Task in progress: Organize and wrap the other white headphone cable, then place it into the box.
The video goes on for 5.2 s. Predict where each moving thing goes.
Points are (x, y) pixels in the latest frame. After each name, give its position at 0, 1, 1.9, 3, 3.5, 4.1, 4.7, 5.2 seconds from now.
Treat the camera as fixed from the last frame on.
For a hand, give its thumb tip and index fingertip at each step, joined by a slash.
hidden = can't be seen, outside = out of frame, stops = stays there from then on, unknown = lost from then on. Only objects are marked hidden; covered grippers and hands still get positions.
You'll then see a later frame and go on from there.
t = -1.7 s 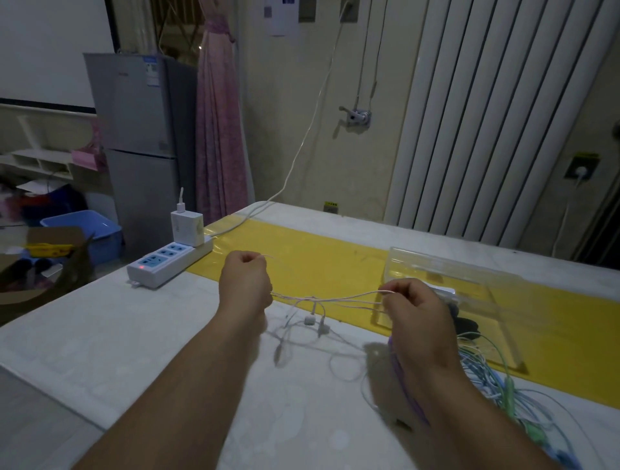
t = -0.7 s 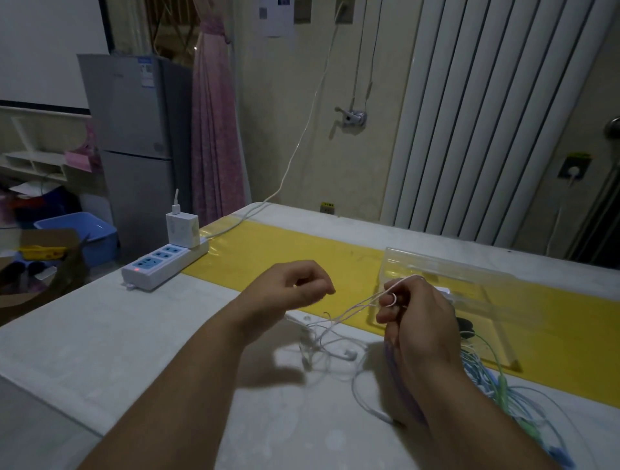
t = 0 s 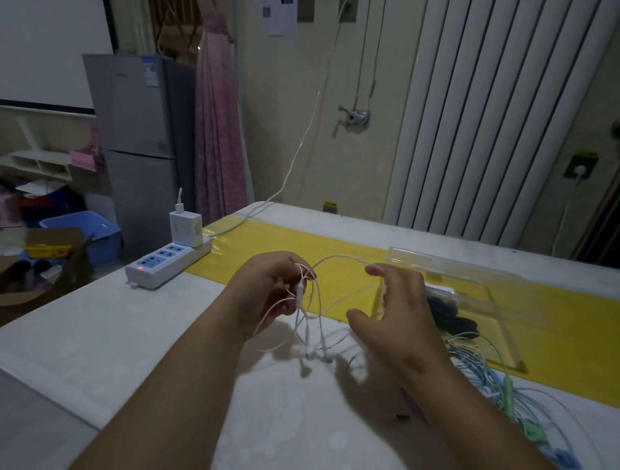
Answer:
white wired earphones: (306, 308) (331, 320) (355, 330) (311, 316) (318, 319) (318, 310) (303, 323) (328, 316)
left hand: (297, 275)/(311, 282) (314, 279)/(322, 276) (347, 303)/(345, 304) (266, 249)/(278, 240) (272, 243)/(280, 249) (265, 246)/(275, 251) (270, 230)/(274, 263) (321, 303)/(319, 309)
right hand: (352, 309)/(361, 266) (355, 286)/(354, 303) (363, 276)/(358, 291) (367, 287)/(370, 292) (403, 256)/(396, 260) (403, 253)/(397, 278) (339, 333)/(344, 335) (370, 293)/(367, 287)

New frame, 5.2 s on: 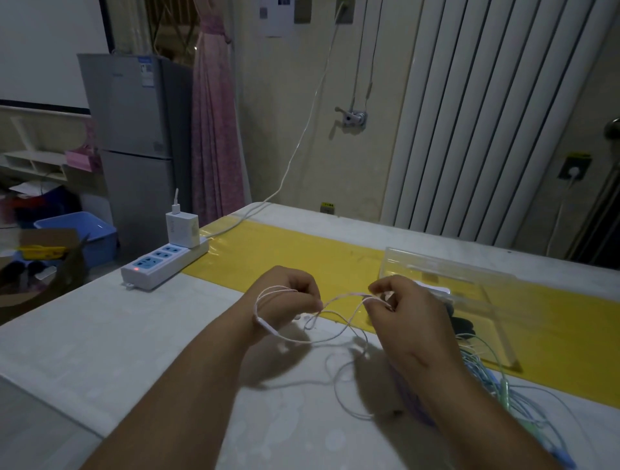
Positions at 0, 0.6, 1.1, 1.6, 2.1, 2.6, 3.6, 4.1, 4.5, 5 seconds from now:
white wired earphones: (325, 316) (323, 286) (347, 279) (322, 301) (327, 292) (345, 235) (336, 306) (310, 316) (331, 311) (340, 317)
left hand: (318, 303)/(315, 309) (263, 267)/(269, 272) (263, 285)/(266, 287) (317, 300)/(314, 258) (314, 287)/(312, 271) (290, 257)/(295, 257) (317, 280)/(319, 290) (289, 243)/(302, 243) (320, 267)/(330, 270) (326, 274)/(335, 274)
right hand: (366, 293)/(364, 288) (435, 258)/(428, 269) (458, 254)/(451, 257) (377, 271)/(363, 272) (384, 264)/(369, 284) (391, 265)/(390, 257) (375, 270)/(373, 290) (386, 275)/(389, 290) (367, 267)/(382, 303) (356, 280)/(348, 302)

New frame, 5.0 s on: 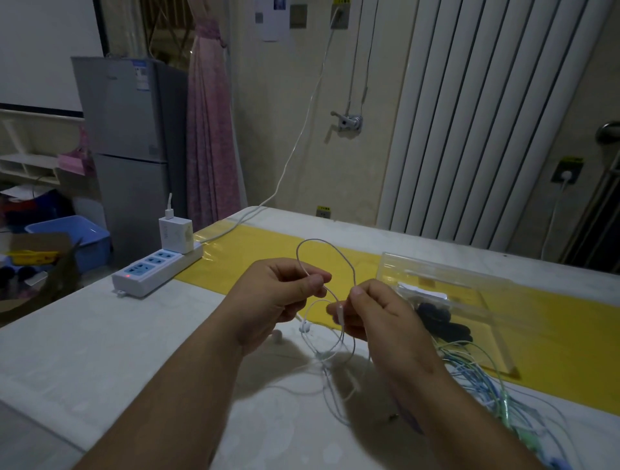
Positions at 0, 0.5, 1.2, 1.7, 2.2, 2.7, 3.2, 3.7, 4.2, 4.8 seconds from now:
white wired earphones: (337, 325) (329, 319) (319, 309) (302, 310) (311, 314) (325, 329) (334, 281) (300, 260) (311, 271) (335, 307)
left hand: (323, 282)/(332, 281) (318, 274)/(323, 272) (319, 283)/(324, 278) (215, 241)/(228, 261) (310, 268)/(334, 274) (337, 298)/(343, 292) (295, 251)/(297, 267) (203, 233)/(216, 245) (229, 236)/(243, 248) (320, 292)/(336, 280)
right hand: (353, 287)/(344, 309) (348, 290)/(340, 313) (349, 292)/(341, 311) (341, 305)/(337, 329) (352, 290)/(345, 308) (351, 294)/(344, 312) (365, 276)/(343, 309) (369, 277)/(357, 272) (356, 285)/(347, 295) (356, 287)/(346, 300)

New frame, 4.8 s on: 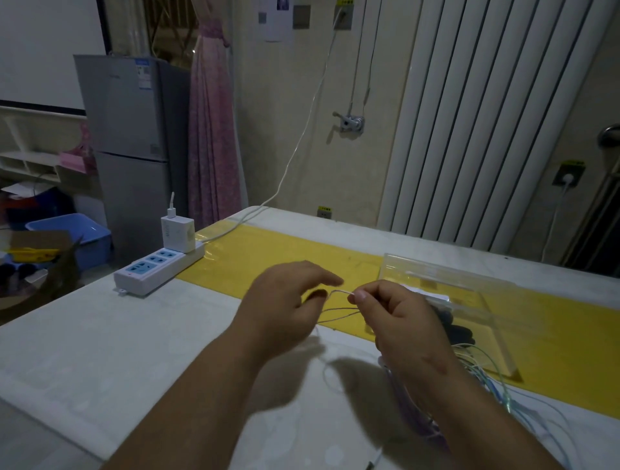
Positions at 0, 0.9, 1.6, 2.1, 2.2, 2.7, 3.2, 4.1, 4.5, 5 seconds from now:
white wired earphones: (337, 308) (312, 314) (326, 321) (316, 310) (314, 312) (352, 302) (334, 284) (349, 309) (354, 302) (350, 299)
left hand: (322, 293)/(339, 282) (263, 256)/(270, 262) (321, 274)/(324, 288) (287, 247)/(286, 264) (286, 248)/(286, 265) (342, 308)/(359, 294) (284, 282)/(286, 282) (330, 322)/(321, 307) (322, 321)/(321, 313) (352, 331)/(337, 278)
right hand: (359, 288)/(349, 301) (363, 286)/(355, 300) (357, 289)/(349, 303) (353, 297)/(342, 310) (352, 297)/(341, 314) (369, 281)/(355, 295) (435, 254)/(416, 256) (419, 261)/(406, 254) (414, 262)/(398, 258) (379, 270)/(364, 270)

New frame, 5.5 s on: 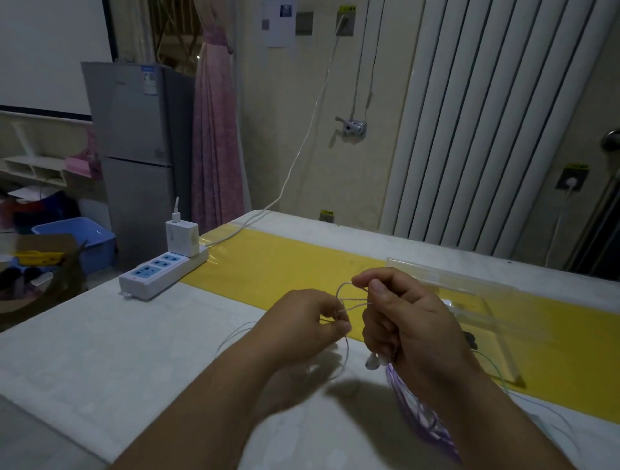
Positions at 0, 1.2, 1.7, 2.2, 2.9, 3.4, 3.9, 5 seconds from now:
white wired earphones: (345, 310) (332, 288) (327, 305) (315, 308) (312, 306) (319, 278) (327, 263) (306, 260)
left hand: (349, 320)/(345, 322) (317, 296)/(326, 295) (318, 286)/(316, 280) (303, 262)/(307, 263) (265, 252)/(274, 268) (268, 243)/(272, 263) (267, 260)/(266, 256) (267, 266)/(265, 271)
right hand: (368, 286)/(353, 285) (398, 272)/(382, 293) (373, 295)/(367, 318) (325, 329)/(324, 338) (339, 336)/(347, 365) (358, 282)/(353, 306) (371, 268)/(362, 293) (341, 293)/(350, 324)

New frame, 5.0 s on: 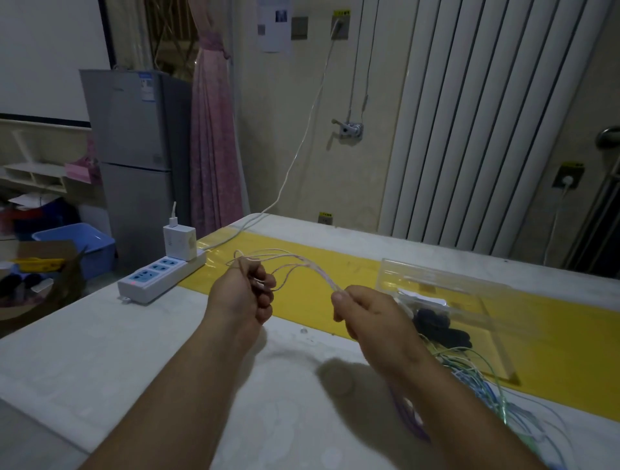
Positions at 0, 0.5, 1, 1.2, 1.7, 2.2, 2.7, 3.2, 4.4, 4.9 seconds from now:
white wired earphones: (300, 262) (319, 279) (312, 267) (292, 281) (315, 323) (324, 330) (339, 321) (340, 303) (336, 310) (330, 305)
left hand: (263, 268)/(260, 273) (263, 278)/(251, 289) (251, 243)/(268, 228) (239, 231)/(259, 224) (284, 257)/(290, 279) (318, 282)/(309, 307) (330, 297)/(334, 297) (316, 293)/(319, 286) (316, 301)/(317, 298) (305, 298)/(313, 288)
right hand: (335, 294)/(344, 324) (376, 278)/(370, 299) (378, 274)/(380, 310) (340, 307)/(354, 341) (357, 302)/(343, 316) (341, 300)/(341, 283) (354, 292)/(350, 298) (370, 272)/(366, 318) (364, 295)/(346, 303) (358, 298)/(341, 305)

